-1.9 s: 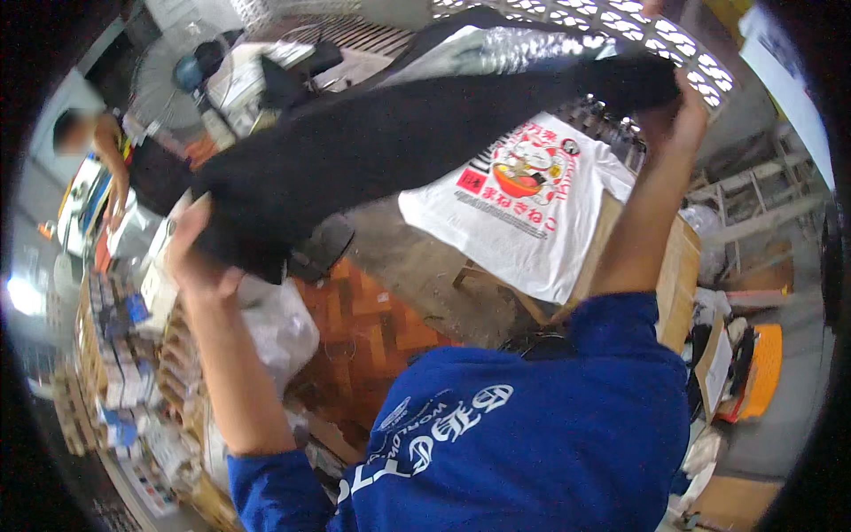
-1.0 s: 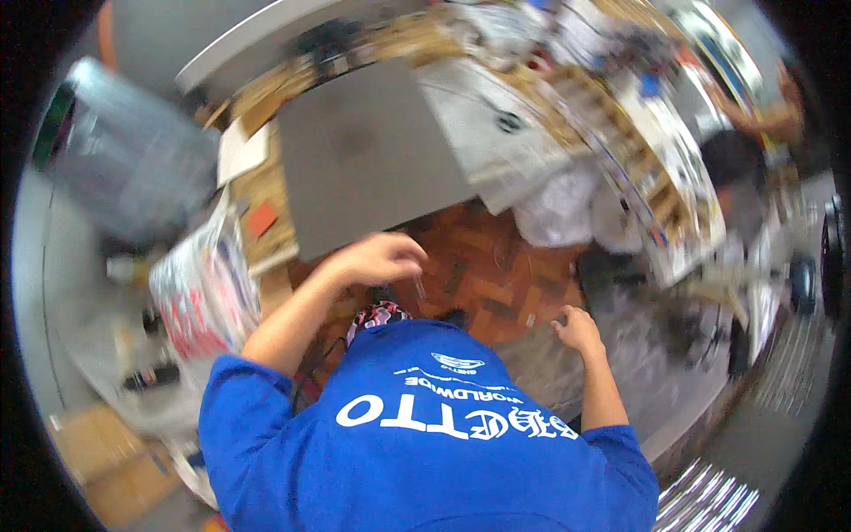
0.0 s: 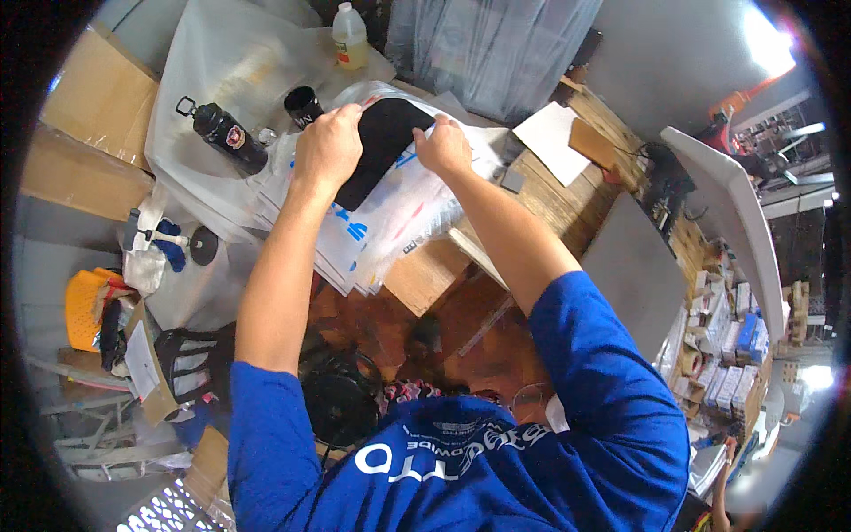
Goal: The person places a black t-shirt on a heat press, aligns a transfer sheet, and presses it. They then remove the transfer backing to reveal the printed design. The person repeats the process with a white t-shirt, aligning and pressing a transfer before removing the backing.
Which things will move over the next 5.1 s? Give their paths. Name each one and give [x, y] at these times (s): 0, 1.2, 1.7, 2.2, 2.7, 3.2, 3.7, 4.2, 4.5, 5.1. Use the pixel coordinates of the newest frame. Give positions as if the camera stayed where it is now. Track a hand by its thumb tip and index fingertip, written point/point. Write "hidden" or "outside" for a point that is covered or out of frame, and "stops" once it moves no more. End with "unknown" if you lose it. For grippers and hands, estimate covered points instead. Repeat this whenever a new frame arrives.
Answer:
plain black t-shirt: [380, 144] [520, 413] [521, 436] [506, 399] [608, 331] [576, 310] [557, 330] [566, 323] stops
small red square pad: [516, 226] [516, 226] [516, 226] [516, 226] [516, 226] [516, 226] [516, 226] [521, 220] [550, 209] [645, 289]
stack of printed transfer sheets: [379, 206] [365, 165] stops
left hand: [355, 114]/[355, 108] [513, 467]/[527, 458] [472, 458]/[483, 446] [450, 351]/[453, 341] [599, 197]/[593, 176] [528, 252]/[519, 257] [489, 289]/[475, 303] [489, 222]/[504, 193] [517, 188]/[521, 175] [616, 275]/[617, 270]
right hand: [423, 128]/[437, 130] [528, 439]/[540, 426] [573, 467]/[577, 463] [579, 464]/[588, 459] [700, 354]/[704, 355] [635, 377]/[612, 367] [619, 410]/[606, 410] [614, 354]/[621, 349] [622, 300]/[630, 294] [625, 298]/[628, 292]

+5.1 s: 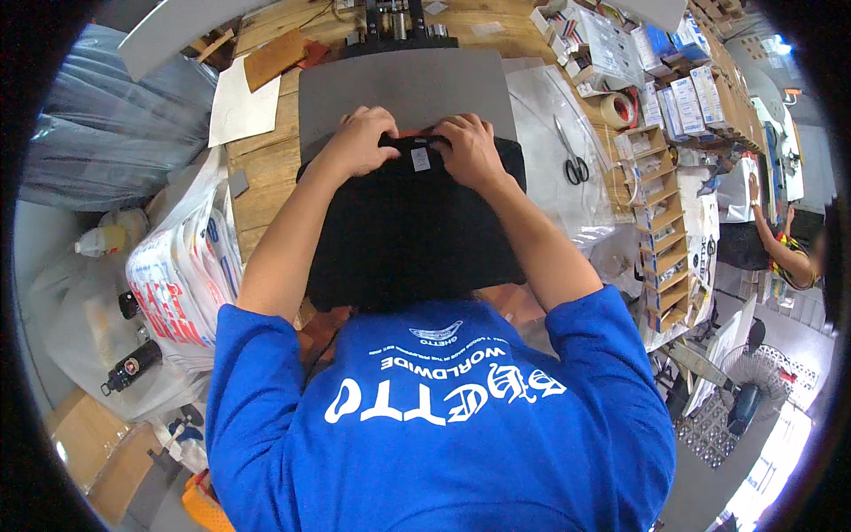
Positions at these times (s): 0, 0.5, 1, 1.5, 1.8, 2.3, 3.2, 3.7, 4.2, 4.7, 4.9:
small neck label transfer: hidden hidden hidden hidden hidden hidden [669, 228] [668, 234] [457, 234] [421, 157] [422, 157]
left hand: [397, 136]/[395, 129] [394, 147]/[385, 139] [389, 192]/[399, 140] [317, 146]/[309, 122] [266, 186]/[256, 172] [267, 212]/[257, 200] [268, 214]/[261, 201] [296, 198]/[291, 183] [428, 234]/[422, 211] [399, 183]/[394, 175] [399, 181]/[396, 172]
right hand: [436, 143]/[434, 132] [441, 142]/[437, 132] [447, 170]/[448, 144] [644, 256]/[642, 256] [656, 228]/[655, 222] [658, 231]/[655, 222] [675, 232]/[680, 229] [677, 234]/[685, 231] [474, 228]/[475, 209] [443, 176]/[450, 163] [448, 182]/[452, 165]

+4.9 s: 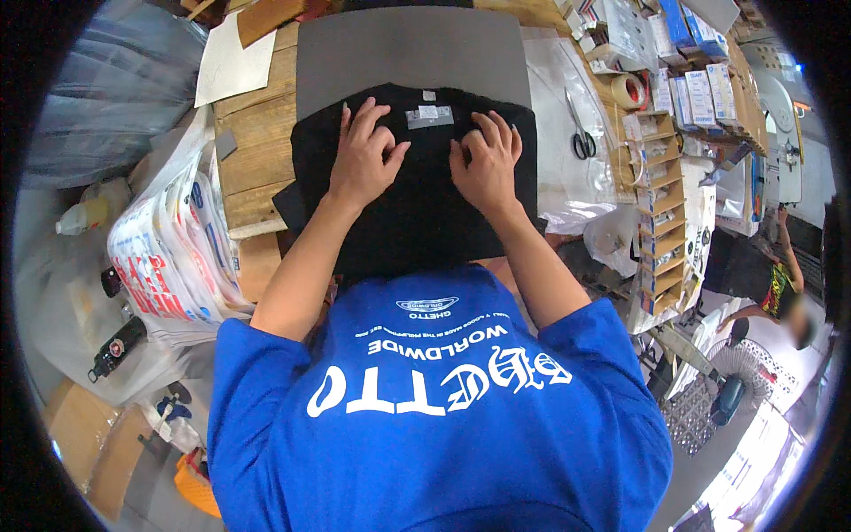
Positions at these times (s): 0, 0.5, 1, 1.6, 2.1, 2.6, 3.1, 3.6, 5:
small neck label transfer: [429, 117] [432, 118] [426, 117] [426, 118] [425, 118] [425, 100] [424, 99] [423, 96] hidden
left hand: [404, 142]/[400, 131] [417, 113]/[425, 99] [408, 141]/[415, 121] [408, 141]/[415, 122] [409, 142]/[414, 124] [405, 121]/[412, 104] [405, 120]/[411, 104] [404, 118]/[407, 102] [337, 178]/[324, 159]
right hand: [456, 146]/[461, 128] [454, 151]/[448, 124] [451, 150]/[446, 124] [451, 151]/[447, 128] [452, 151]/[447, 128] [449, 131]/[446, 108] [451, 130]/[446, 107] [450, 127]/[447, 104] [495, 94]/[533, 63]

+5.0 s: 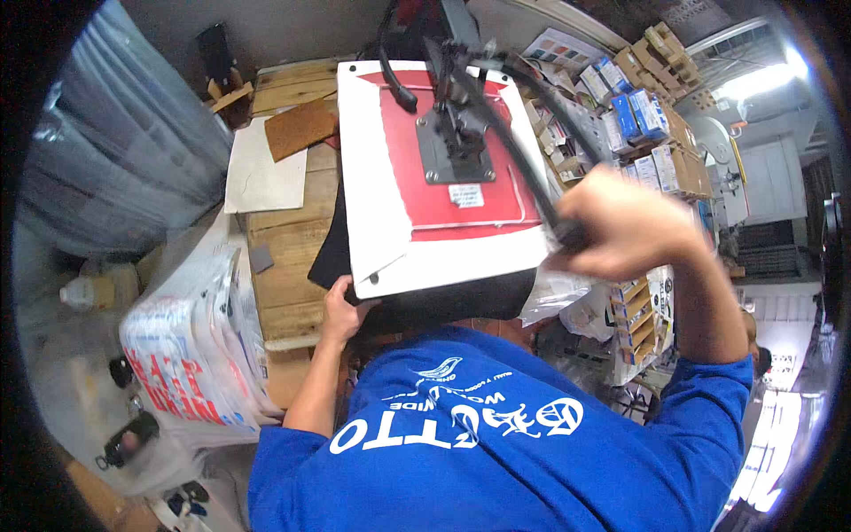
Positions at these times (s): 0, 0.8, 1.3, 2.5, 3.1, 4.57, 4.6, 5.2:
red and white heat press upper platen with handle: [443, 173] [428, 175] [414, 144] [413, 166] [415, 164] [419, 174] stops
left hand: [376, 299]/[362, 282] [315, 265]/[313, 258] [600, 245]/[605, 242] [605, 264]/[605, 258] [610, 275]/[607, 267] [589, 314]/[584, 305] [592, 318]/[588, 310] [578, 270]/[575, 259]
right hand: [564, 274]/[573, 247] [465, 267]/[461, 256] [434, 256]/[424, 244] [435, 262]/[439, 237] [432, 257]/[437, 237] [437, 271]/[440, 247] [436, 274]/[440, 250] [439, 283]/[440, 256]

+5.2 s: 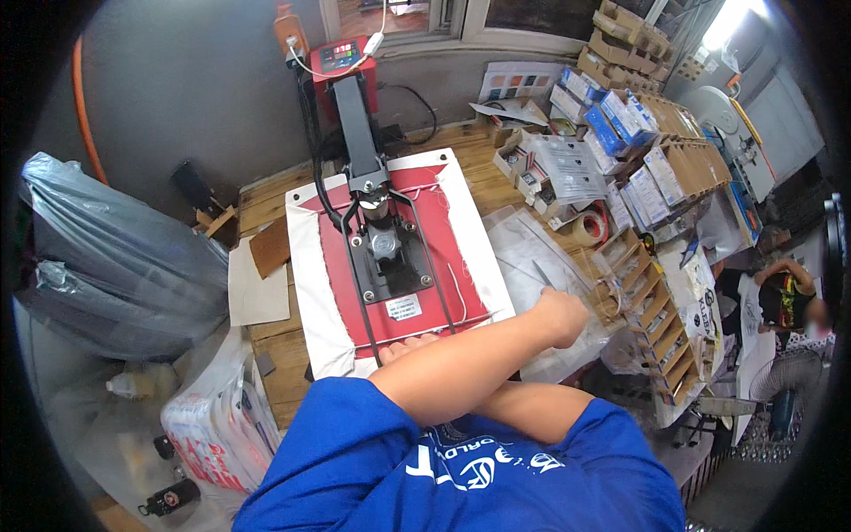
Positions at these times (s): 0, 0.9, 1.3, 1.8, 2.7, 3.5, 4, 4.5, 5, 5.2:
red and white heat press upper platen with handle: [396, 266] [394, 267] [392, 266] [390, 262] [384, 299] [374, 313] stops
left hand: [564, 341]/[562, 328] [559, 359]/[565, 349] [573, 344]/[571, 330] [562, 355]/[561, 345] [690, 349]/[711, 316] [345, 354]/[333, 340] [407, 326]/[395, 319] [410, 340]/[399, 330] [419, 336]/[408, 327] [414, 321]/[408, 316]
right hand: [390, 388]/[392, 361] [391, 381]/[394, 351] [395, 377]/[396, 354] [393, 384]/[397, 355] [389, 385]/[385, 353] [486, 392]/[494, 369] [497, 379]/[503, 364] [501, 322]/[512, 305] stops

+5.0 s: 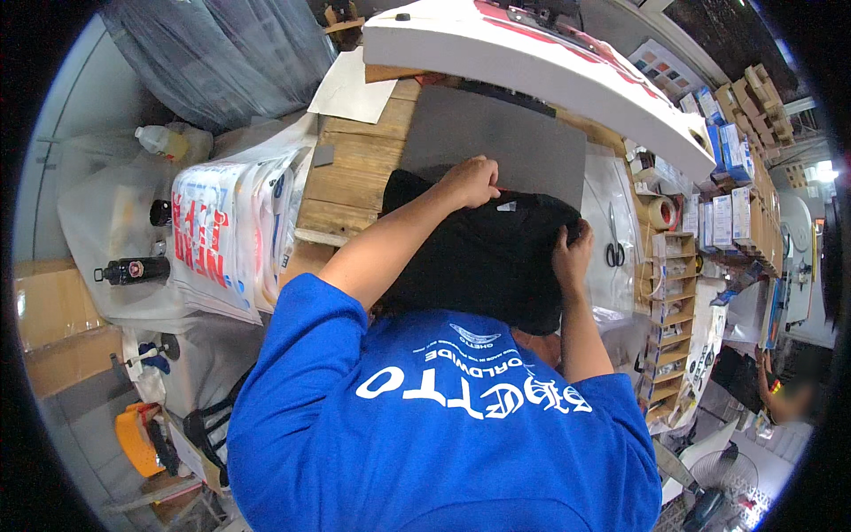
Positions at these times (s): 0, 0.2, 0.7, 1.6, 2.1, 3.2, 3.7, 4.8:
plain black t-shirt: [479, 259] [478, 259] [474, 250] [543, 158] [487, 193] [482, 207] [474, 223] [483, 200]
small red square pad: [503, 192] [512, 187] [358, 161] [357, 166] stops
left hand: [496, 193]/[490, 182] [502, 177]/[497, 171] [383, 172]/[378, 156] outside [383, 52]/[382, 52] [334, 279]/[327, 278] [337, 272]/[343, 272] [368, 146]/[407, 171]
right hand: [564, 227]/[581, 219] [563, 227]/[580, 220] [578, 222]/[579, 222] [789, 168]/[783, 154] [617, 116]/[619, 121] [580, 325]/[579, 330] [585, 320]/[579, 321] [589, 215]/[551, 222]

